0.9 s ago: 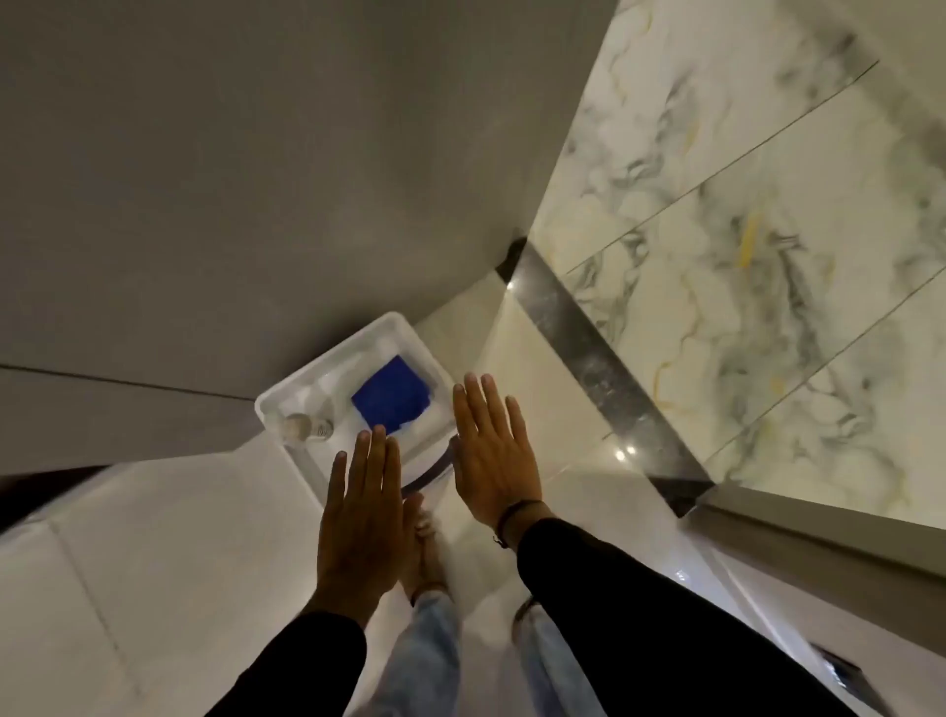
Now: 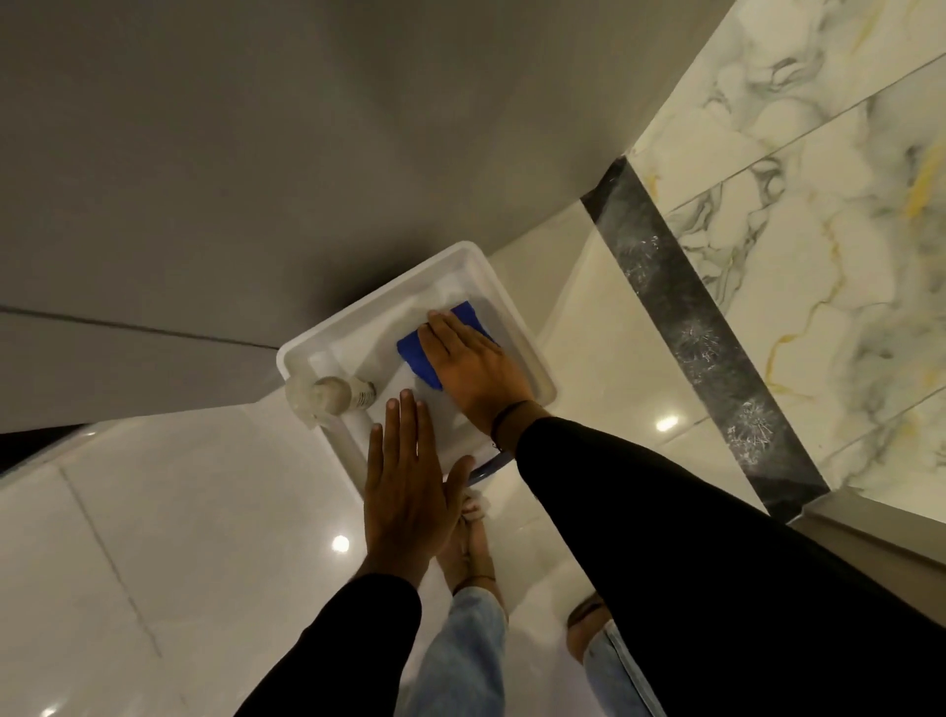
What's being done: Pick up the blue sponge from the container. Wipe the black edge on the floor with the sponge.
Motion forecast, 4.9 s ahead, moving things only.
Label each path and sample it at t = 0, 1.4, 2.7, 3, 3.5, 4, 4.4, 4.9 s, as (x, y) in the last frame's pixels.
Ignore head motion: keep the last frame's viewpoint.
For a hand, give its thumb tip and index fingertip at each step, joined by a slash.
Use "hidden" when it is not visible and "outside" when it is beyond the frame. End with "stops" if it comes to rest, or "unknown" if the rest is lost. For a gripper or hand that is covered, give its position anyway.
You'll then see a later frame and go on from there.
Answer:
blue sponge: (443, 344) (788, 477) (722, 393) (770, 392) (737, 350) (716, 313) (705, 302) (671, 244)
left hand: (474, 454)/(423, 401) (640, 428)/(648, 394) (633, 428)/(645, 396) (635, 423)/(645, 390) (614, 353)/(609, 316) (606, 321)/(596, 285) (603, 308)/(592, 274) (604, 309)/(592, 274)
right hand: (436, 371)/(427, 319) (746, 481)/(778, 466) (676, 406)/(705, 377) (714, 387)/(752, 367) (696, 361)/(727, 336) (674, 329)/(695, 298) (666, 317)/(686, 286) (641, 264)/(656, 232)

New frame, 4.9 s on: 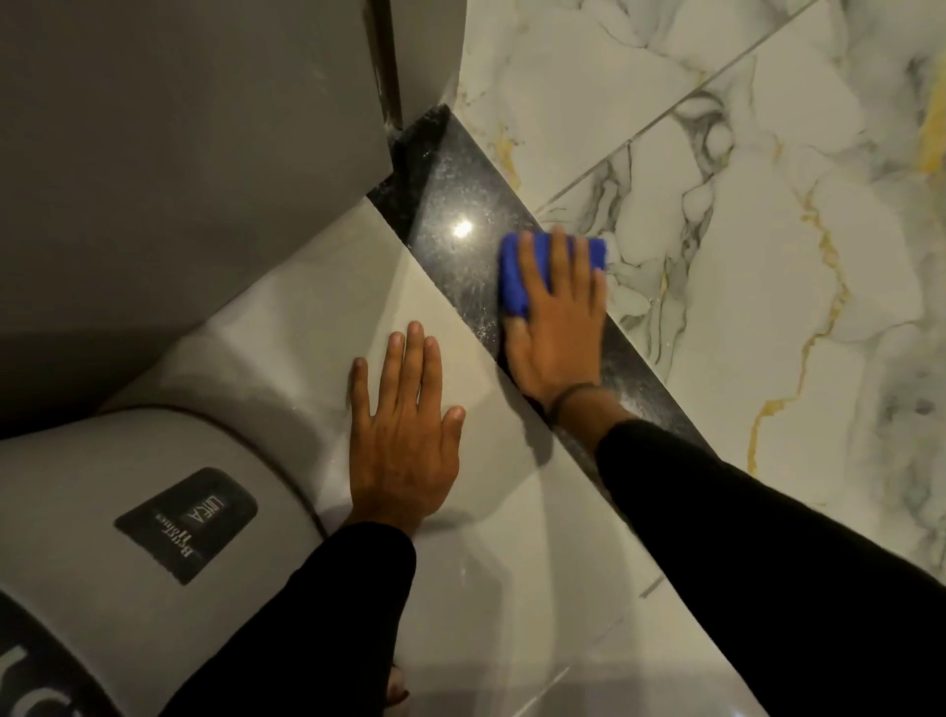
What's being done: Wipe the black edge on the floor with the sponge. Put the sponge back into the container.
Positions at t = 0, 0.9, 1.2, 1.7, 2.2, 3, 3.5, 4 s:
blue sponge: (551, 273) (489, 177) (482, 243) (539, 322) (591, 391) (695, 553) hidden outside
left hand: (451, 404)/(419, 338) (450, 407)/(422, 340) (453, 410)/(424, 340) (448, 409)/(420, 341) (446, 403)/(417, 340) outside/(411, 610) unknown
right hand: (509, 309)/(529, 243) (448, 217)/(454, 151) (471, 290)/(455, 225) (531, 358)/(504, 293) (575, 437)/(556, 371) (753, 633)/(713, 498) unknown

